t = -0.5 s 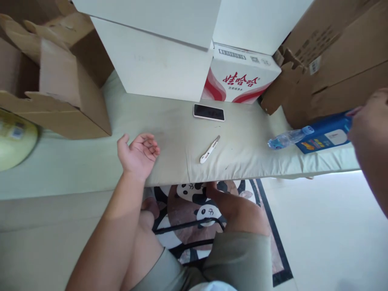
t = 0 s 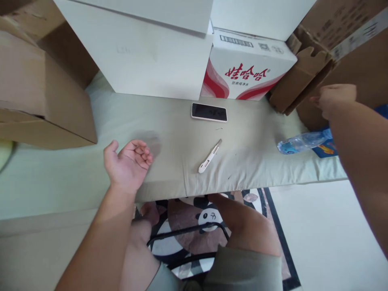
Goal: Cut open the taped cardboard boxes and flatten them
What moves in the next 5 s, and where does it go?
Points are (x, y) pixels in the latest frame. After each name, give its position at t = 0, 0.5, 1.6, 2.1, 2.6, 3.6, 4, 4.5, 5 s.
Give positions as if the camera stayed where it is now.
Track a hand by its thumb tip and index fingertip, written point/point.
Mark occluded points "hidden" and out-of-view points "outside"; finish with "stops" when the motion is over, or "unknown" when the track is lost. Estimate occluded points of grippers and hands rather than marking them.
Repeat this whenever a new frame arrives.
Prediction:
brown cardboard box with notched flaps: (36, 101) (36, 101) (78, 113) (150, 151) (170, 157) (169, 171) (172, 167) (176, 165) (176, 164)
left hand: (114, 137)/(138, 145) (93, 140)/(120, 151) outside (19, 154)/(73, 145) (64, 162)/(115, 148) (113, 147)/(124, 145) (74, 150)/(129, 155) (118, 155)/(135, 151) (121, 153)/(130, 145)
right hand: (318, 92)/(312, 93) (282, 94)/(275, 94) (100, 137)/(91, 135) (191, 179)/(187, 153) (204, 176)/(203, 154) (187, 223)/(194, 160) (216, 187)/(225, 146) (213, 169)/(207, 164) (229, 171)/(217, 153)

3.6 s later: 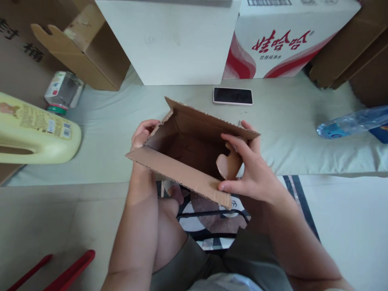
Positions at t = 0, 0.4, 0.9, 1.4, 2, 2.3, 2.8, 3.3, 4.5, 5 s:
brown cardboard box with notched flaps: (193, 154) (194, 149) (199, 147) (199, 147) (193, 113) (204, 127) (205, 143) (194, 158) stops
white utility knife: (240, 124) (240, 124) (240, 124) (240, 124) (240, 124) (240, 124) (240, 124) (240, 124) (275, 142) (268, 176)
left hand: (148, 126)/(155, 126) (122, 127)/(161, 134) (154, 132)/(165, 131) (154, 133)/(161, 126) (154, 127)/(161, 130) (167, 128)/(180, 148) (181, 133)/(181, 138) (162, 131)/(165, 122) (160, 130)/(166, 126) (157, 128)/(166, 127)
right hand: (214, 192)/(219, 138) (243, 161)/(253, 122) (238, 147)/(232, 143) (256, 148)/(242, 132) (239, 160)/(220, 137) (240, 160)/(229, 131) (229, 156)/(221, 142) (225, 147)/(219, 139) (248, 141)/(248, 130) (232, 171)/(229, 162)

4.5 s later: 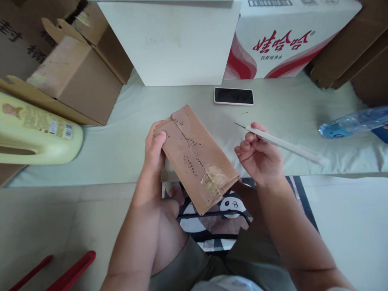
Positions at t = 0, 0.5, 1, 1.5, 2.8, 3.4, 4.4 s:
white utility knife: (278, 142) (272, 176) (273, 182) (274, 188) (271, 211) (268, 229) (285, 230)
right hand: (249, 141)/(249, 130) (234, 171)/(231, 162) (238, 177)/(234, 182) (239, 178)/(235, 183) (233, 187)/(231, 195) (232, 192)/(229, 201) (238, 194)/(238, 207)

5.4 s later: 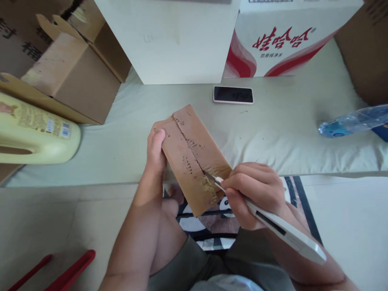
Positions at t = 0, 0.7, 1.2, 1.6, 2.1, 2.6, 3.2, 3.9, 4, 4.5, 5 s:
white utility knife: (271, 221) (274, 222) (281, 231) (281, 231) (280, 220) (286, 224) (282, 220) stops
right hand: (228, 186)/(229, 199) (230, 185)/(231, 201) (233, 191)/(233, 205) (234, 190)/(234, 204) (233, 186)/(233, 200) (237, 190)/(236, 201) (235, 188)/(235, 200) (236, 188)/(240, 203) (236, 189)/(242, 205) (235, 189)/(239, 202) (236, 189)/(237, 200)

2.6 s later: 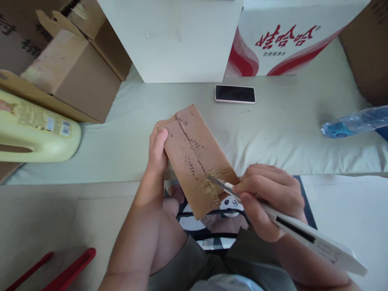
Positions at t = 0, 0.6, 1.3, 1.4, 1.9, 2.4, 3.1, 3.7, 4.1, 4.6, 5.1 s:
white utility knife: (291, 226) (287, 222) (289, 222) (290, 222) (290, 222) (289, 221) (289, 218) (289, 216) stops

